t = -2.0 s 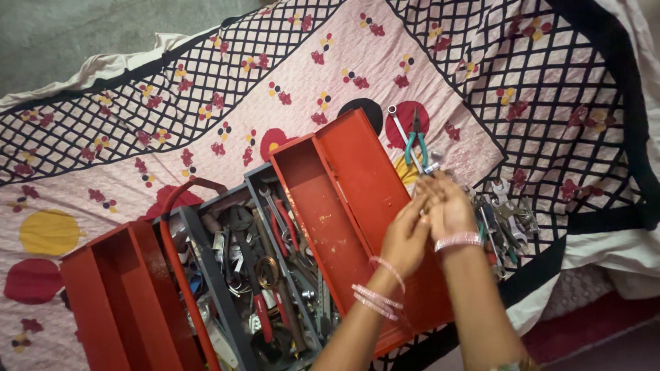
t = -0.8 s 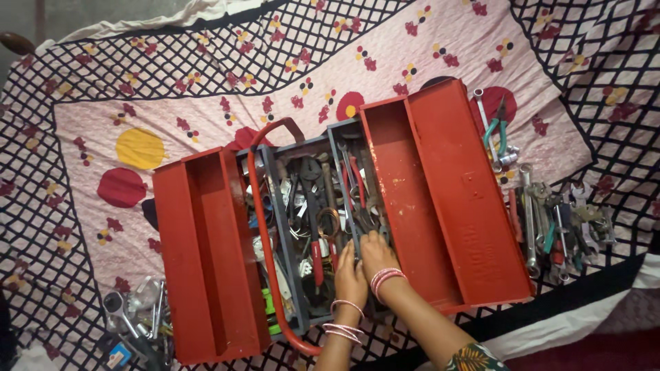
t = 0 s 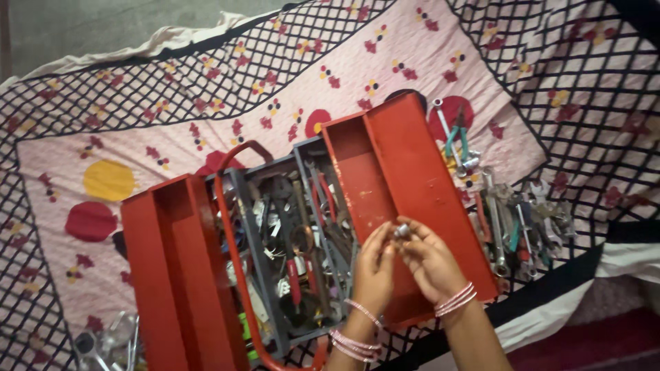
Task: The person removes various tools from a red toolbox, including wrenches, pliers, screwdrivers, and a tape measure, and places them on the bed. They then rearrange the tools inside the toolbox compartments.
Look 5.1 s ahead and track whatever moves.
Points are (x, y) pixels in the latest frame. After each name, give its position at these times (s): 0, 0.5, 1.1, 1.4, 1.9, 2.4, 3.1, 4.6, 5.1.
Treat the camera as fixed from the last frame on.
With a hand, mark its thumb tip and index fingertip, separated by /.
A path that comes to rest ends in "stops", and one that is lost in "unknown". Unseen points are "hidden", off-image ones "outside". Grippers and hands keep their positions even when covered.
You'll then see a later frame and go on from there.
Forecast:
chrome socket: (402, 231) (434, 199) (469, 165) stops
grey-green utility knife: (353, 266) (353, 266) (353, 266) (353, 266) (354, 259) (348, 256) (384, 246) (467, 142) (467, 142)
left hand: (389, 248)/(386, 226) (478, 191)/(474, 165) (420, 272)/(422, 251) (357, 300)/(358, 284) (342, 301)/(339, 284) (338, 300)/(337, 284) (385, 284)/(387, 258) (413, 242)/(417, 221) (346, 304)/(351, 291)
right hand: (409, 241)/(402, 221) (476, 163)/(472, 154) (425, 258)/(427, 237) (366, 298)/(359, 276) (347, 294)/(347, 279) (351, 293)/(349, 269) (402, 258)/(387, 243) (443, 233)/(443, 222) (353, 308)/(351, 287)

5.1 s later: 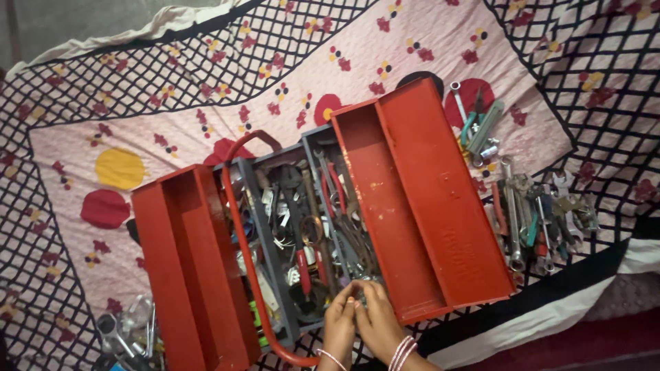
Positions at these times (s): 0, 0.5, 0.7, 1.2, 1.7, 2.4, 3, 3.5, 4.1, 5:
small open-ended wrench: hidden hidden hidden hidden (355, 255) (351, 261) (364, 266) (385, 278) (441, 259) hidden
left hand: (352, 298)/(357, 284) (342, 294)/(344, 279) (340, 291)/(342, 276) (344, 279)/(345, 265) (352, 276)/(352, 260) (356, 279)/(351, 260) (369, 300)/(363, 273) (386, 307)/(382, 278) (445, 295)/(437, 261) (495, 257)/(495, 224)
right hand: (359, 303)/(358, 282) (348, 290)/(355, 264) (351, 285)/(360, 259) (358, 270)/(360, 261) (362, 272)/(367, 250) (356, 280)/(357, 265) (372, 302)/(369, 278) (395, 307)/(386, 285) (453, 287)/(441, 267) (489, 236)/(489, 219)

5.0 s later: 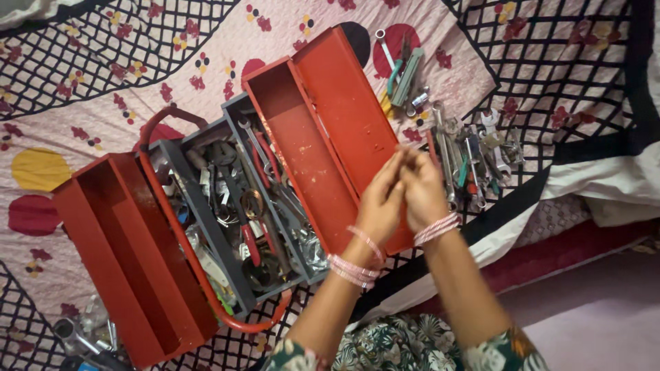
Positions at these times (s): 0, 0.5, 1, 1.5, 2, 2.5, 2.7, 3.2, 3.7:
left hand: (402, 184)/(399, 152) (316, 255)/(309, 229) (308, 268)/(304, 250) (304, 276)/(302, 257) (300, 270)/(302, 254) (296, 270)/(299, 253) (293, 272)/(296, 255) (286, 270)/(290, 252) (304, 254)/(306, 231)
right hand: (400, 166)/(399, 149) (314, 240)/(306, 224) (309, 265)/(310, 248) (314, 261)/(312, 239) (317, 242)/(318, 235) (317, 237)/(318, 234) (317, 234)/(317, 232) (303, 245)/(302, 235) (315, 241)/(305, 225)

